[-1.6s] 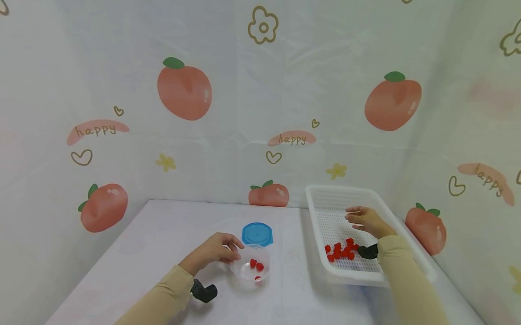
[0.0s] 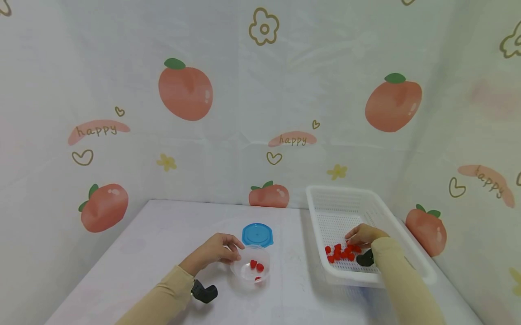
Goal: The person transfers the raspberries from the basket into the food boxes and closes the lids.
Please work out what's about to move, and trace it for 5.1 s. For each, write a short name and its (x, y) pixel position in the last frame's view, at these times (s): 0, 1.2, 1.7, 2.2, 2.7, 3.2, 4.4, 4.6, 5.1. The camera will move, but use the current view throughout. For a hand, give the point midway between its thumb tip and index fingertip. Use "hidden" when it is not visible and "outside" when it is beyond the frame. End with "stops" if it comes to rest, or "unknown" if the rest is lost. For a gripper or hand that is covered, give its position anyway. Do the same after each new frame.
red raspberry: (349, 243) (341, 219) (327, 198) (314, 197) (292, 216) (272, 241) (266, 253) (266, 253) (254, 276)
right hand: (346, 245) (339, 222) (327, 201) (312, 200) (289, 219) (268, 243) (261, 255) stops

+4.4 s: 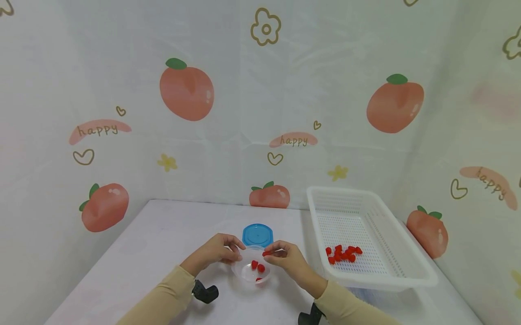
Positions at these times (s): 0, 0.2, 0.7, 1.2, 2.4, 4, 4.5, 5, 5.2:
red raspberry: (266, 254) (266, 254) (254, 277) stops
right hand: (262, 255) (262, 256) (263, 256) (263, 256) (319, 192) (336, 233) (336, 246) (337, 251) (337, 251)

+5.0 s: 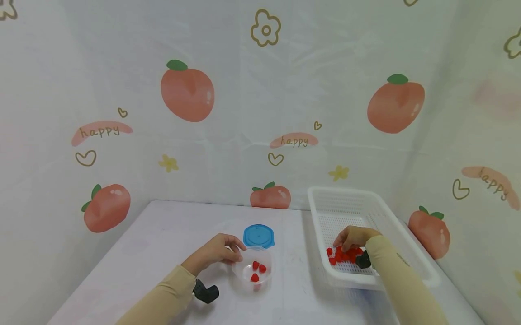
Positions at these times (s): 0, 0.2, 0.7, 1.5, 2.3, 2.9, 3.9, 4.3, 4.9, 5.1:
red raspberry: (339, 248) (339, 248) (337, 236) (324, 207) (295, 211) (274, 240) (266, 256) (266, 256) (266, 255) (261, 277)
right hand: (338, 252) (339, 252) (335, 240) (322, 210) (292, 213) (269, 241) (261, 257) stops

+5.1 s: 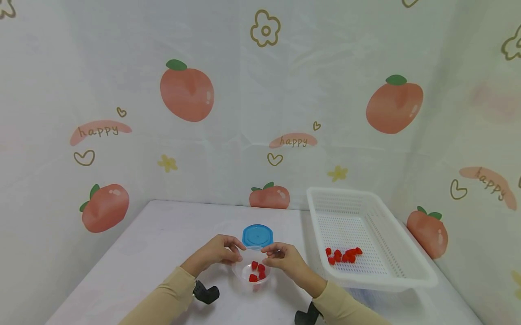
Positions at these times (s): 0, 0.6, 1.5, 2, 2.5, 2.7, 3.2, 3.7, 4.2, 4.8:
right hand: (260, 259) (260, 258) (277, 230) (306, 203) (330, 193) (332, 196) (324, 220) (326, 244) (327, 255) (327, 256)

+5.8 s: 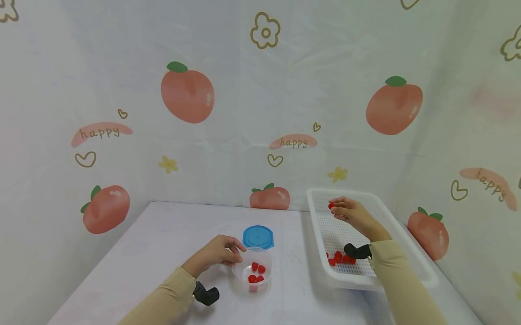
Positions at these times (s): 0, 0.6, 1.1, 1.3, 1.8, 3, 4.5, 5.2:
red raspberry: (331, 206) (323, 197) (301, 209) (291, 217) (270, 242) (263, 257) (258, 274) (258, 274)
right hand: (329, 208) (324, 199) (300, 211) (289, 219) (267, 244) (260, 258) (261, 256) (291, 212)

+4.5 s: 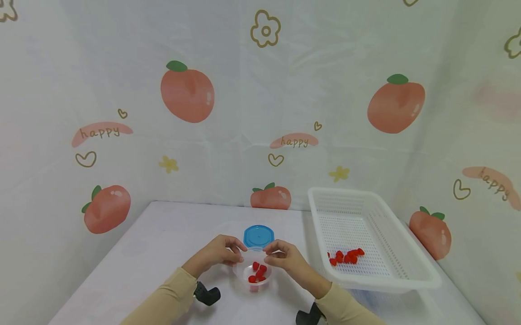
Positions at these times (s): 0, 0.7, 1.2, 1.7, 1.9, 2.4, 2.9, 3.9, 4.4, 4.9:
red raspberry: (339, 255) (339, 255) (339, 255) (339, 255) (339, 255) (339, 255) (339, 255) (339, 251) (335, 231) (328, 208)
right hand: (262, 256) (292, 212) (324, 188) (339, 200) (338, 212) (336, 241) (339, 255) (338, 255) (334, 235) (325, 212)

